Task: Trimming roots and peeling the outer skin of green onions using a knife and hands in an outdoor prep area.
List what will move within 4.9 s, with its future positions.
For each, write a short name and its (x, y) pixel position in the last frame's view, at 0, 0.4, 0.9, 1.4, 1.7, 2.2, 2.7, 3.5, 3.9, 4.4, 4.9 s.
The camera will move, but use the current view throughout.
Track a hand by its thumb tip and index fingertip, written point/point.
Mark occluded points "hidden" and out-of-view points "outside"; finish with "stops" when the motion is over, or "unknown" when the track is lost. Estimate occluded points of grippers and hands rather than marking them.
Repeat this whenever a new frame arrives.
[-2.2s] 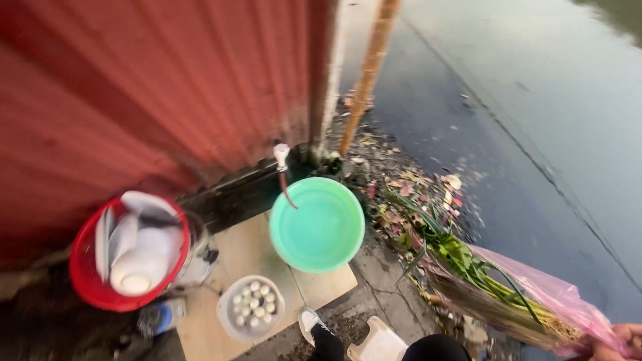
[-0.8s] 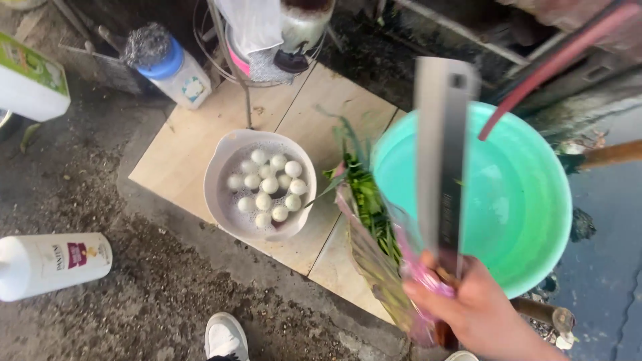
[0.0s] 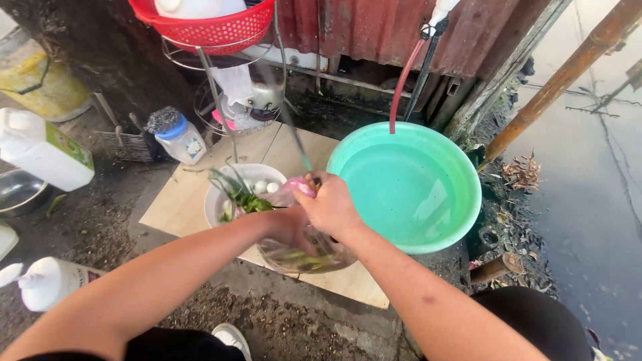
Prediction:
large knife with wooden handle: (292, 132) (357, 147) (436, 144) (466, 248) (445, 250) (513, 181) (622, 158) outside outside (491, 252) outside
pink plastic bag of greens: (296, 236) (327, 226) (349, 229) (385, 269) (377, 267) (384, 268) stops
green onion stalk: hidden hidden hidden (371, 236) (385, 234) (403, 218) (476, 228) (600, 246) (525, 225) (422, 180) (531, 188)
green onion stalk: hidden hidden hidden hidden hidden hidden hidden hidden hidden (421, 279) (486, 302)
left hand: (315, 249)/(319, 238) (367, 256)/(366, 243) (398, 236)/(384, 234) (395, 253)/(396, 230) (396, 252)/(405, 211) (427, 234)/(429, 198) (513, 240)/(536, 207) (506, 219)/(502, 199) (539, 229)/(529, 233) (486, 200)/(470, 212) (620, 173)/(606, 189)
right hand: (292, 189)/(304, 188) (337, 199)/(348, 200) (382, 195)/(390, 203) (431, 259)/(430, 270) (412, 286)/(428, 290) (443, 223)/(463, 232) (509, 191)/(547, 204) outside (567, 201)/(599, 219) (450, 253)/(460, 267) outside

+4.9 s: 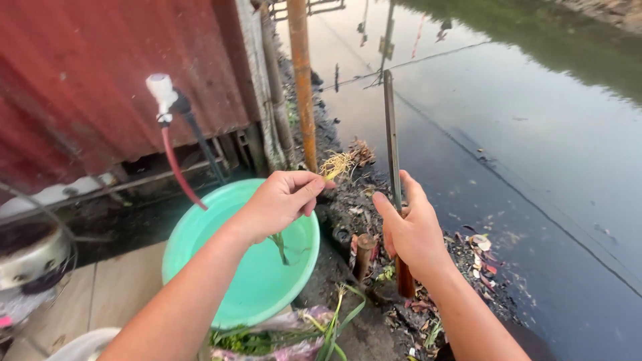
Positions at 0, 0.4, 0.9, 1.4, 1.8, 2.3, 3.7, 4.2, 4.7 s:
large knife with wooden handle: (394, 175) (424, 180) (422, 197) (464, 185) (464, 198) (459, 194) (538, 202) (605, 180) outside
green onion stalk: (279, 233) (325, 214) (331, 234) (355, 222) (419, 240) (419, 235) (481, 244) (466, 230) (536, 222)
left hand: (322, 185)/(323, 201) (380, 166)/(383, 178) (406, 193)/(398, 214) (446, 225)/(444, 241) (417, 178)/(416, 181) (430, 195)/(433, 196) (464, 166)/(450, 143) (439, 265)/(448, 266) (385, 259)/(389, 271)
right hand: (378, 197)/(401, 170) (446, 191)/(403, 170) (435, 212)/(413, 183) (475, 190)/(452, 193) (425, 218)/(477, 188) (425, 223)/(440, 190) (489, 219)/(508, 185) (518, 188)/(570, 171) (630, 193)/outside

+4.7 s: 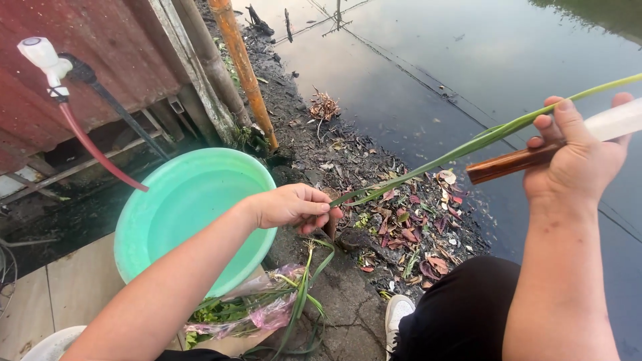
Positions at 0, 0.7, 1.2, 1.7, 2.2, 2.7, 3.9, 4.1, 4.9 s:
large knife with wooden handle: (597, 128) (581, 111) (585, 112) (606, 117) (629, 123) outside (615, 121) (491, 119) (431, 153)
green onion stalk: (471, 148) (471, 148) (484, 145) (508, 141) (517, 137) (537, 140) (498, 148) (411, 156) (181, 222)
left hand: (331, 211)/(337, 222) (379, 227)/(386, 236) (375, 238)/(376, 240) (373, 215)/(387, 220) (353, 198)/(354, 198) (360, 256)/(374, 257) (358, 210)/(352, 184) (386, 171)/(396, 161) (275, 237)/(279, 245)
right hand: (558, 104)/(621, 100) (525, 106)/(566, 84) (537, 106)/(573, 88) (571, 102)/(602, 82) (602, 97)/(632, 83) (631, 106)/(624, 104) (530, 114)/(583, 109) (420, 133)/(469, 112) (401, 144)/(418, 145)

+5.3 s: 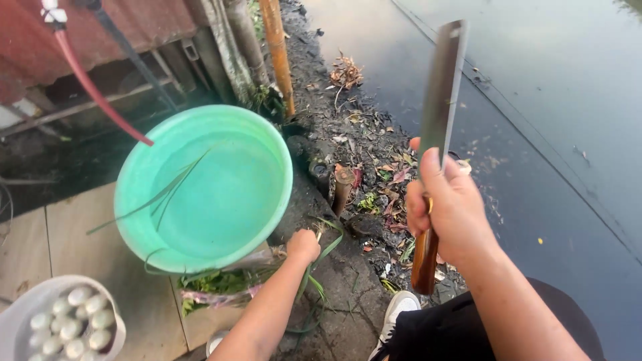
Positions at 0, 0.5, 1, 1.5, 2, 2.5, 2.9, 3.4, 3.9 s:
large knife with wooden handle: (437, 145) (429, 176) (416, 174) (471, 162) (450, 147) (454, 150) (462, 147) (487, 156) (514, 142)
green onion stalk: (311, 259) (335, 211) (324, 205) (381, 199) (398, 224) (410, 238) (417, 231) (461, 231) (463, 207)
left hand: (310, 246)/(312, 252) (382, 168)/(392, 170) (393, 167)/(397, 176) (405, 145)/(410, 150) (396, 150)/(384, 152) (421, 180)/(410, 180) (413, 182)/(406, 187) (370, 121)/(372, 131) (482, 145)/(478, 145)
right hand: (429, 150)/(405, 145) (443, 174)/(410, 169) (432, 179)/(402, 158) (473, 152)/(487, 148) (397, 202)/(453, 126) (403, 192)/(430, 176) (408, 195)/(435, 163) (439, 204)/(468, 143) (453, 184)/(486, 154)

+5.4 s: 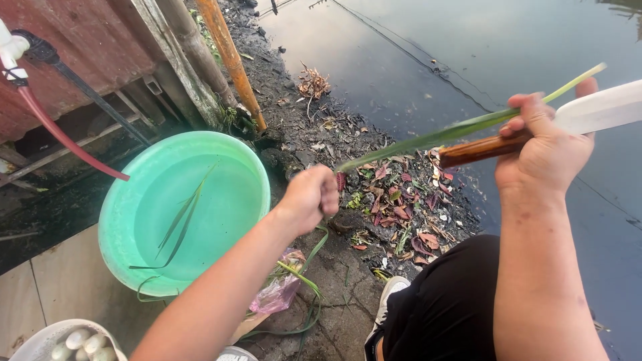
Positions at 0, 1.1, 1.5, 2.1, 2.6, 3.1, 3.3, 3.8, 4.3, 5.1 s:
large knife with wooden handle: (582, 116) (590, 112) (619, 123) (455, 129) (444, 181) (394, 130) (381, 131) (355, 144) (343, 161) (403, 133)
green onion stalk: (466, 128) (476, 131) (509, 123) (397, 147) (208, 212) stops
green onion stalk: (313, 288) (313, 288) (313, 288) (313, 288) (313, 288) (304, 294) (301, 269) (316, 195) (294, 217) (324, 201)
left hand: (323, 180)/(316, 182) (361, 184)/(363, 174) (338, 185)/(328, 177) (371, 173)/(378, 187) (231, 225)/(230, 234) (287, 265)/(284, 274) (300, 253)/(296, 264) (322, 161)/(341, 156) (330, 168)/(336, 188) (336, 155)/(346, 158)
right hand: (537, 94)/(595, 83) (543, 96)/(575, 85) (577, 92)/(619, 80) (412, 132)/(449, 110) (432, 121)/(447, 131) (371, 141)/(376, 130) (359, 158)/(363, 137) (381, 154)/(345, 148) (366, 169)/(330, 155) (378, 141)/(408, 120)

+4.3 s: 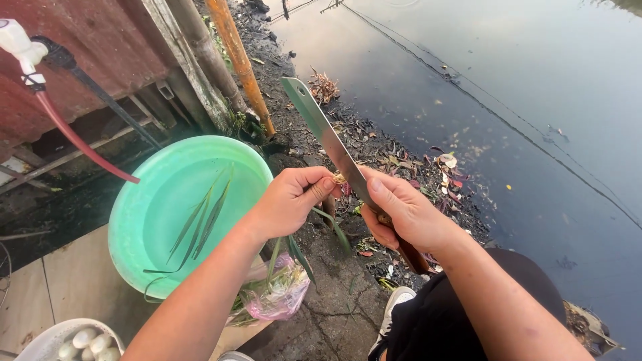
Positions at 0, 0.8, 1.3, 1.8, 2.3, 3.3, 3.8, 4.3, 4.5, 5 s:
large knife with wooden handle: (349, 170) (412, 142) (479, 117) (429, 120) (478, 126) (466, 128) (520, 107) (525, 104) (526, 107) (576, 107)
green onion stalk: (299, 226) (329, 210) (326, 217) (381, 194) (434, 203) (423, 199) (438, 155) (427, 166) (430, 169) (457, 150)
left hand: (336, 177)/(342, 197) (342, 164)/(352, 167) (321, 142)/(319, 148) (374, 154)/(369, 174) (347, 106)/(342, 112) (373, 67)/(384, 83) (439, 180)/(433, 158) (418, 184)/(426, 185) (406, 194)/(416, 195) (357, 203)/(362, 212)
right hand: (372, 179)/(336, 163) (386, 150)/(416, 128) (414, 148)/(441, 125) (371, 175)/(402, 136) (425, 166)/(454, 122) (419, 166)/(441, 109) (447, 140)/(482, 90) (454, 129)/(488, 82) (462, 126)/(500, 84) (507, 110)/(547, 90)

